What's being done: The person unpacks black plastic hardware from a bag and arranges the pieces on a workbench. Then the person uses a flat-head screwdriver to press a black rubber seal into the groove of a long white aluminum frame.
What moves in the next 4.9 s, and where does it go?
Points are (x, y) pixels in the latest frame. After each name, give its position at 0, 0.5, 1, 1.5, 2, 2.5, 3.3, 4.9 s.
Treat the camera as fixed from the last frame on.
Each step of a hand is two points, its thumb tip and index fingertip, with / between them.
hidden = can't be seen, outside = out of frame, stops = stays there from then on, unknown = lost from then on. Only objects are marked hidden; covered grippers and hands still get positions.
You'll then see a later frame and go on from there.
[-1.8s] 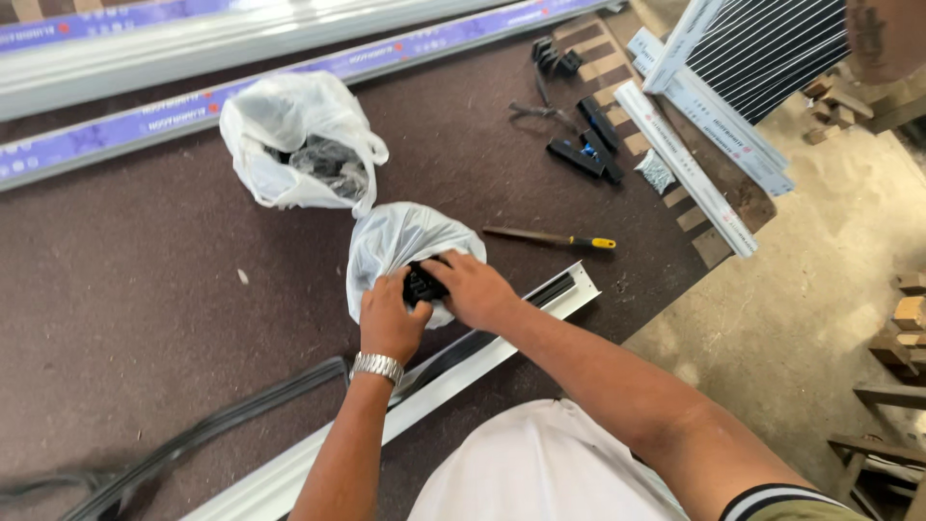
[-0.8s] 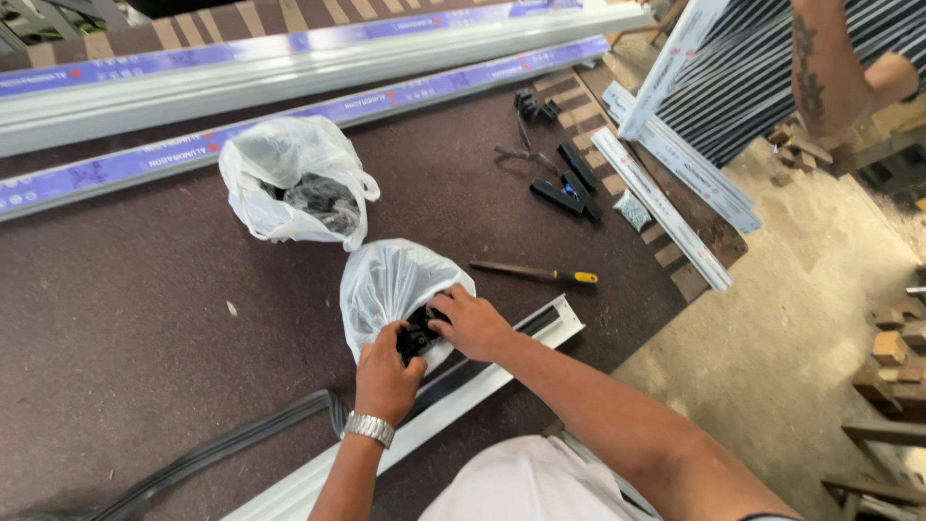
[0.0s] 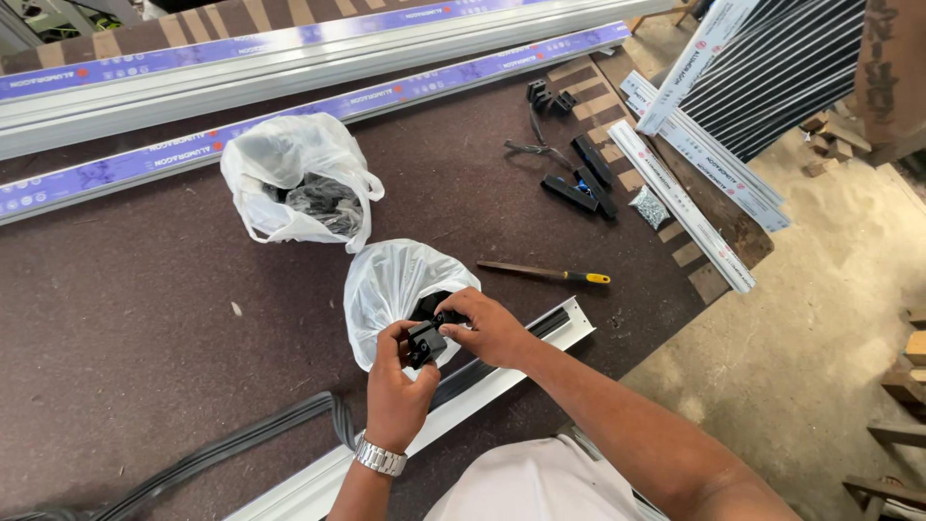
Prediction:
black plastic slotted block: (450, 317) (464, 323) (573, 287) (572, 232) (525, 217) (522, 208) stops
black plastic slotted block: (422, 352) (422, 372) (524, 340) (534, 250) (479, 217) (476, 198) (475, 205) (468, 201)
black plastic slotted block: (427, 337) (422, 354) (530, 322) (547, 244) (490, 219) (483, 193) (480, 192) (468, 181)
left hand: (431, 360)/(414, 323) (437, 391)/(420, 334) (529, 353)/(518, 305) (524, 249)/(537, 234) (475, 217)/(479, 217) (478, 202)/(467, 195) (471, 218)/(459, 194) (466, 222)/(448, 187)
right hand: (442, 331)/(440, 311) (470, 335)/(459, 315) (588, 275)/(566, 273) (575, 227)/(564, 222) (517, 219)/(506, 196) (492, 187)/(497, 182) (491, 209)/(492, 191) (493, 168)/(485, 166)

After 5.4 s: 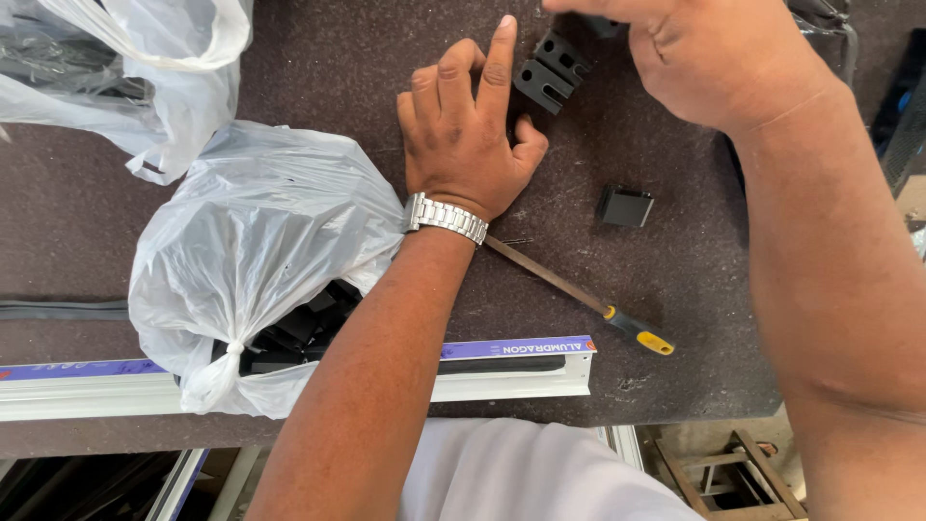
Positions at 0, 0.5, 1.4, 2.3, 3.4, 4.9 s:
black plastic slotted block: (627, 207) (627, 207) (627, 207) (627, 207) (613, 147) (591, 117)
black plastic slotted block: (541, 87) (541, 87) (530, 96) (561, 93) (560, 88) (588, 79)
black plastic slotted block: (600, 25) (616, 14) outside stops
left hand: (514, 122)/(506, 22) (515, 123)/(501, 19) (550, 119)/(510, 54) (537, 120)/(532, 63) (539, 114)/(530, 69) (540, 113)/(546, 67)
right hand: (644, 7)/(607, 4) (626, 29)/(639, 15) (572, 115)/outside unknown

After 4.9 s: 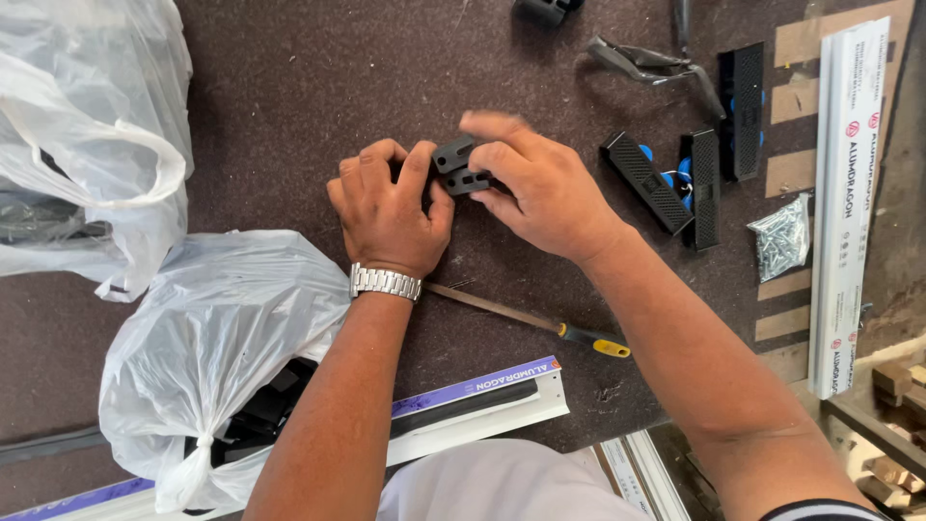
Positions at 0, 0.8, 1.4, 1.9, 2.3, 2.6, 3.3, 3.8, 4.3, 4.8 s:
black plastic slotted block: (467, 181) (542, 102) (542, 102) (542, 102) hidden hidden hidden hidden hidden hidden
black plastic slotted block: (456, 153) (548, 75) (548, 75) (548, 75) hidden hidden hidden hidden hidden hidden
metal file with yellow and black handle: (530, 318) (530, 318) (530, 318) (530, 318) (530, 318) (530, 318) (530, 318) (530, 318) (526, 318) outside
long black rubber seal strip: (51, 446) (51, 446) (51, 446) (51, 446) (51, 446) outside outside outside outside (107, 514)
left hand: (437, 184)/(429, 149) (433, 185)/(422, 133) (444, 217)/(417, 162) outside outside outside outside outside (181, 518)/(164, 498) (122, 511)/(104, 498)
right hand: (477, 194)/(485, 161) (543, 108)/outside (620, 98)/(634, 1) (622, 174)/(664, 98) (382, 503)/(369, 486) outside/(327, 515) (406, 495)/(383, 466) (425, 486)/(398, 462) (572, 353)/(574, 330) (423, 491)/(437, 486)

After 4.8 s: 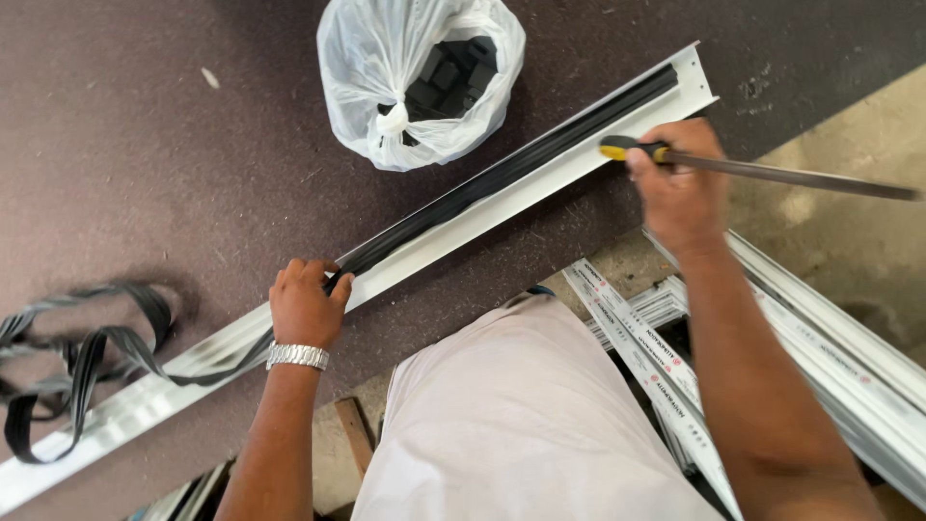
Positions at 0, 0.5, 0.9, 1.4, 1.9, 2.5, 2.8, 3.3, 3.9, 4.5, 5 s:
metal file with yellow and black handle: (755, 171) (672, 118) (695, 110) (665, 133) (687, 146) (674, 159) (655, 170) (663, 166) (658, 175) (633, 161) (641, 134)
long black rubber seal strip: (340, 275) (337, 268) (344, 270) (339, 269) (337, 273) (337, 281) (334, 279) (335, 283) (329, 288) (329, 295) (346, 314)
left hand: (350, 280)/(334, 271) (343, 261)/(328, 269) (347, 259)/(330, 270) (342, 260)/(325, 268) (337, 263)/(320, 270) (338, 270)/(322, 275) (336, 269)/(321, 274) (334, 273)/(319, 278) (329, 276)/(315, 282) (333, 279)/(318, 282) (492, 175)/(467, 173)
right hand: (637, 154)/(651, 144) (589, 105)/(596, 104) (594, 87)/(593, 92) (599, 90)/(594, 89) (595, 101)/(584, 96) (578, 110)/(566, 108) (573, 122)/(563, 116) (568, 129)/(555, 126) (552, 122)/(537, 123) (560, 118)/(551, 114) (565, 126)/(553, 125)

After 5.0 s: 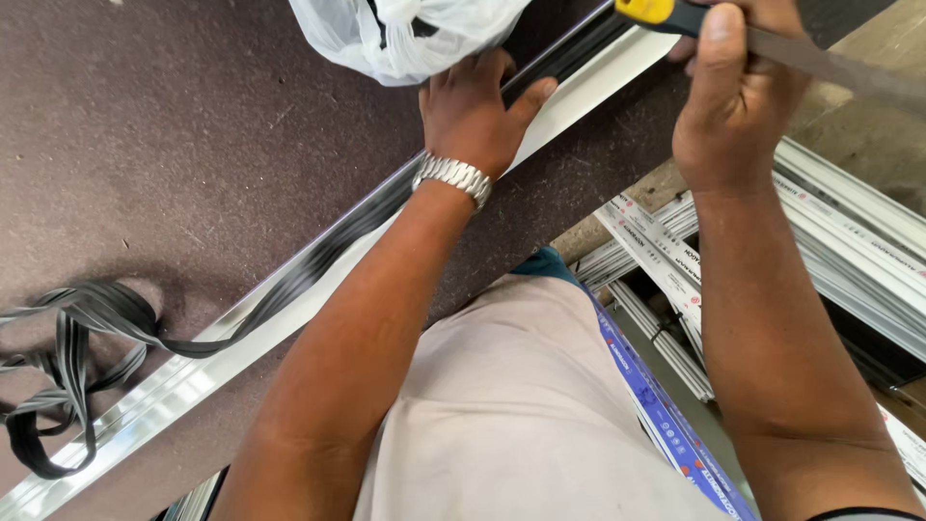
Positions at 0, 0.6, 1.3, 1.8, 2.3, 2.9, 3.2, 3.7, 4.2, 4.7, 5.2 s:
metal file with yellow and black handle: (796, 55) (795, 49) (716, 107) (694, 122) (719, 115) (703, 139) (711, 141) (693, 141) (648, 204) (695, 199) (658, 170)
long black rubber seal strip: (340, 243) (350, 240) (337, 256) (336, 252) (339, 263) (320, 257) (315, 257) (308, 255) (302, 250) (296, 255) (293, 259)
left hand: (540, 90)/(503, 83) (522, 103)/(497, 90) (513, 102)/(496, 89) (516, 107)/(502, 87) (515, 115)/(508, 88) (505, 114)/(506, 80) (499, 117)/(503, 83) (499, 111)/(504, 73) (493, 116)/(504, 69) (497, 116)/(512, 68) (495, 114)/(513, 65)
right hand: (679, 31)/(653, 25) (691, 29)/(665, 18) (592, 82)/(577, 74) (589, 81)/(577, 75) (561, 97)/(577, 82) (555, 92)/(560, 80) (560, 95)/(564, 82) (548, 103)/(545, 82) (541, 119)/(536, 92) (547, 97)/(539, 77) (521, 109)/(521, 84)

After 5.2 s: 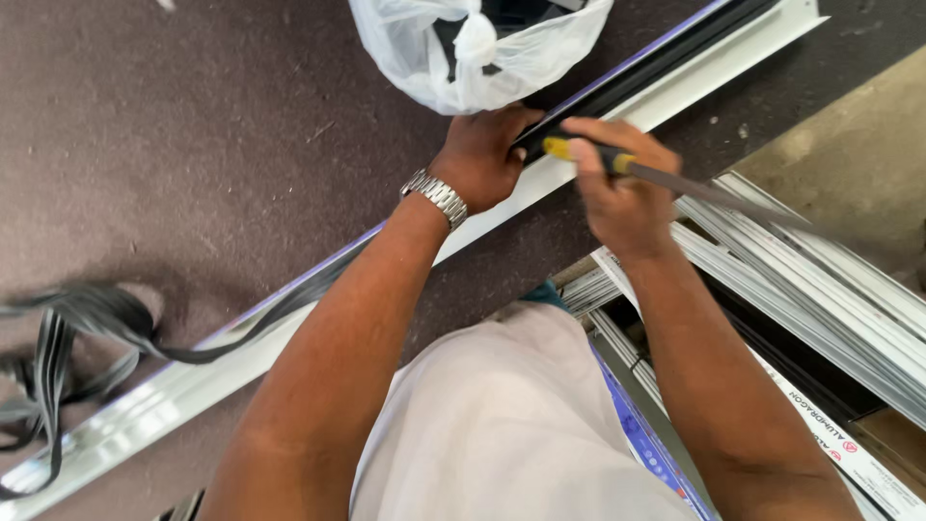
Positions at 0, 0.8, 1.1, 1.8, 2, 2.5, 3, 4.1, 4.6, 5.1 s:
metal file with yellow and black handle: (702, 191) (792, 140) (816, 190) (906, 106) outside outside outside (722, 96) (701, 94) (697, 96)
long black rubber seal strip: (318, 282) (339, 271) (346, 262) (389, 231) (390, 221) (399, 205) (386, 212) (352, 245) (338, 259) (322, 277)
left hand: (524, 145)/(542, 101) (543, 133)/(545, 98) (558, 135)/(547, 105) (552, 148)/(542, 121) (546, 150)/(534, 124) (541, 155)/(530, 127) (531, 145)/(524, 119) (493, 194)/(471, 173) (478, 204)/(450, 182) (436, 229)/(403, 213)
right hand: (573, 137)/(570, 115) (655, 84)/(650, 69) (691, 81)/(683, 61) (783, 47)/(781, 25) (858, 20)/(849, 5) (866, 12)/(845, 2) outside/(802, 3) (604, 165)/(601, 167) (591, 160)/(589, 163) (593, 162)/(591, 166)

